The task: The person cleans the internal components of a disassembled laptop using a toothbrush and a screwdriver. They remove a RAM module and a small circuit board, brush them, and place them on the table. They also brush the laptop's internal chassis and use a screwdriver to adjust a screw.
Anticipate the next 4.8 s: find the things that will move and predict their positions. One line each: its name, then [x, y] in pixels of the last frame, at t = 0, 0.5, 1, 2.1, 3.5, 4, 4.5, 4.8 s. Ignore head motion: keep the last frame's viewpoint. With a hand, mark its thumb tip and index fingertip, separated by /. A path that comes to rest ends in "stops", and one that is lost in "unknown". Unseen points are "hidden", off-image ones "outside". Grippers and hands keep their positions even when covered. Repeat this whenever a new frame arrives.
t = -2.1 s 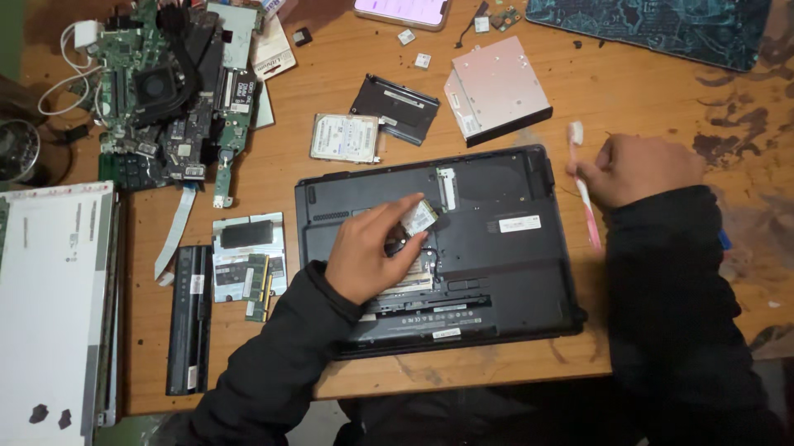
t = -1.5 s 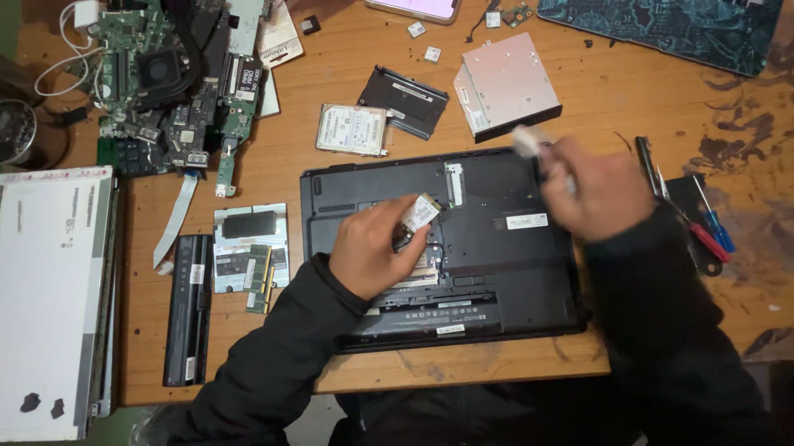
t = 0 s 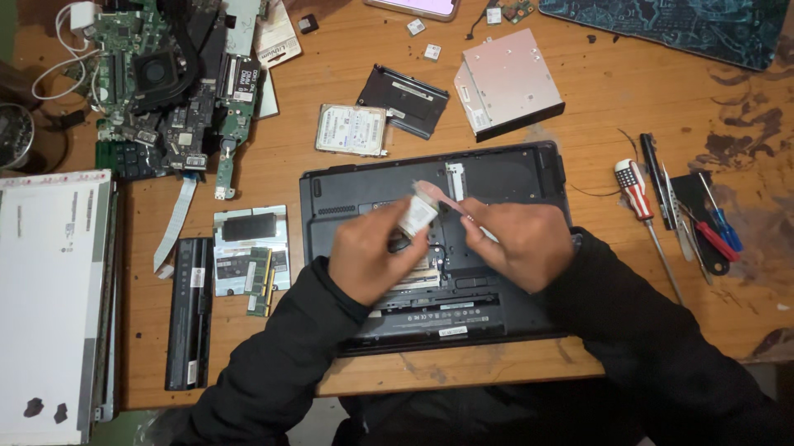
small green circuit card with white label: [417, 216] [429, 224] [413, 212] [418, 220] [420, 223] [420, 222] [394, 202] [418, 223]
left hand: [423, 232]/[408, 197] [430, 240]/[416, 205] [421, 230]/[405, 197] [423, 234]/[407, 201] [422, 238]/[410, 202] [419, 232]/[409, 200] [401, 213]/[386, 183] [419, 238]/[411, 202]

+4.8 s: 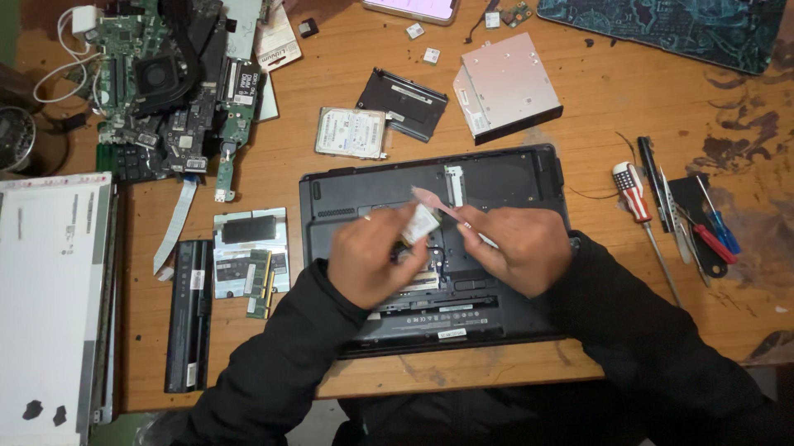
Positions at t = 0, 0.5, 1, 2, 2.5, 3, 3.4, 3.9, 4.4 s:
pink and white toothbrush: [460, 219] [460, 219] [464, 219] [462, 220] [462, 221] [461, 222] [461, 221] [459, 222] [492, 193]
small green circuit card with white label: [419, 224] [432, 238] [410, 211] [410, 211] [426, 222] [396, 198] [407, 207] stops
left hand: [421, 239]/[412, 203] [430, 255]/[428, 218] [394, 208]/[414, 225] [401, 209]/[423, 219] [410, 219]/[430, 223] [398, 206]/[417, 203] stops
right hand: [465, 232]/[459, 209] [466, 233]/[458, 211] [469, 233]/[463, 211] [466, 234]/[458, 211] [465, 235]/[459, 212] [466, 236]/[458, 212] [464, 235]/[456, 213] [465, 233]/[457, 210] [484, 208]/[477, 171]

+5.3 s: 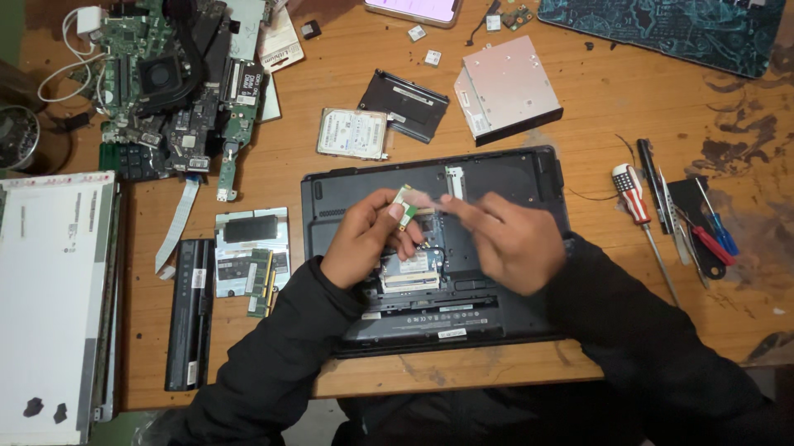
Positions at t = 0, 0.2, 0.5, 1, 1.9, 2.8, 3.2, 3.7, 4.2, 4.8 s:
pink and white toothbrush: [454, 211] [462, 200] [456, 203] [457, 202] [462, 197] [463, 197] [461, 202] [453, 220] [457, 201] [457, 199]
left hand: [398, 207]/[418, 206] [398, 205]/[415, 208] [399, 207]/[413, 210] [398, 207]/[415, 208] [398, 208]/[415, 208] [397, 205]/[414, 207] [396, 205]/[416, 205] [401, 218]/[398, 184] stops
right hand: [482, 228]/[449, 196] [479, 220]/[454, 189] [477, 222]/[453, 186] [476, 217]/[456, 181] [478, 215]/[448, 185] [476, 212]/[454, 184] [472, 214]/[454, 186] [461, 231]/[444, 209] [463, 220]/[452, 192] [465, 217]/[453, 187]

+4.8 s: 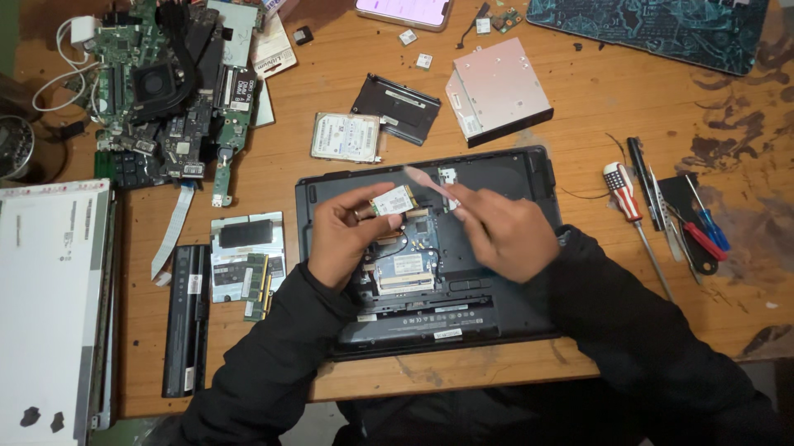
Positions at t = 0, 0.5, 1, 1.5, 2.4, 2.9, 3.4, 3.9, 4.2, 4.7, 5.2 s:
pink and white toothbrush: [452, 199] [452, 213] [452, 209] [454, 213] [460, 199] [473, 190] [513, 161] [503, 171] [511, 159] [571, 146] [585, 210]
small green circuit card with white label: [392, 202] [389, 202] [395, 203] [391, 198] [389, 197] [389, 196] [289, 145] [291, 158] [292, 164] stops
left hand: [395, 222]/[394, 187] [393, 220]/[392, 187] [397, 222]/[395, 185] [393, 218]/[392, 184] [391, 217]/[390, 183] [389, 216]/[388, 181] [301, 158]/[289, 138] [283, 168]/[270, 131] [269, 161]/[265, 127] [271, 152]/[263, 125] [287, 175]/[274, 150]
right hand: [459, 217]/[447, 187] [457, 223]/[442, 201] [457, 222]/[442, 196] [461, 218]/[446, 192] [463, 215]/[448, 186] [478, 197]/[465, 168] [510, 167]/[507, 147] [499, 177]/[495, 158] [507, 167]/[507, 149] [588, 168]/[583, 139] [609, 232]/[608, 211]

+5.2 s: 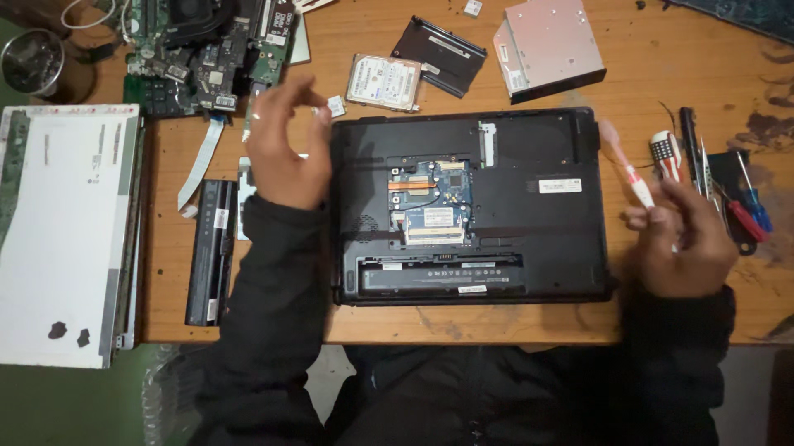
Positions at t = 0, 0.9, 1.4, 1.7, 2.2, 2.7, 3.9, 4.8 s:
pink and white toothbrush: [634, 177] [498, 168] [506, 167] [498, 169] [512, 168] [574, 148] [617, 127] [616, 139]
left hand: [323, 113]/[312, 83] [400, 165]/[391, 127] [400, 167]/[390, 129] [400, 167]/[391, 128] [400, 166]/[389, 124] [378, 146]/[376, 110] [382, 194]/[386, 188] [407, 207]/[401, 201]
right hand: [658, 202]/[660, 179] [539, 166]/[519, 154] [551, 164]/[529, 152] [541, 170]/[523, 157] [556, 165]/[542, 136] [621, 150]/[611, 107] [598, 137]/[599, 132] [487, 199]/[486, 181]

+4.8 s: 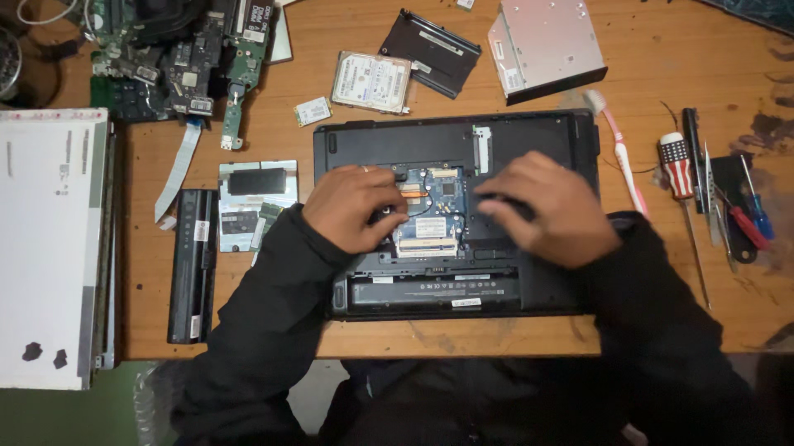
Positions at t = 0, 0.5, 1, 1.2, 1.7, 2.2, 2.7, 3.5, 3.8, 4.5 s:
screwdriver with stars-and-stripes handle: [684, 192] [684, 192] [684, 192] [684, 192] [684, 192] [684, 192] [686, 193] [683, 165] [673, 161] [673, 161]
left hand: [403, 218]/[397, 211] [400, 201]/[393, 198] [352, 159]/[345, 155] [355, 161]/[348, 156] [359, 154]/[352, 151] [358, 149]/[341, 123] [361, 147]/[340, 123] [324, 121]/[319, 114] [304, 108]/[301, 108] [312, 121]/[306, 118]
right hand: [487, 211]/[486, 191] [473, 241]/[468, 226] [487, 254]/[491, 257] [486, 242]/[479, 230] [460, 272]/[456, 262] [519, 265]/[508, 260] [671, 156]/[689, 165] [675, 142]/[700, 126] [648, 157]/[666, 147] [630, 160]/[656, 155]

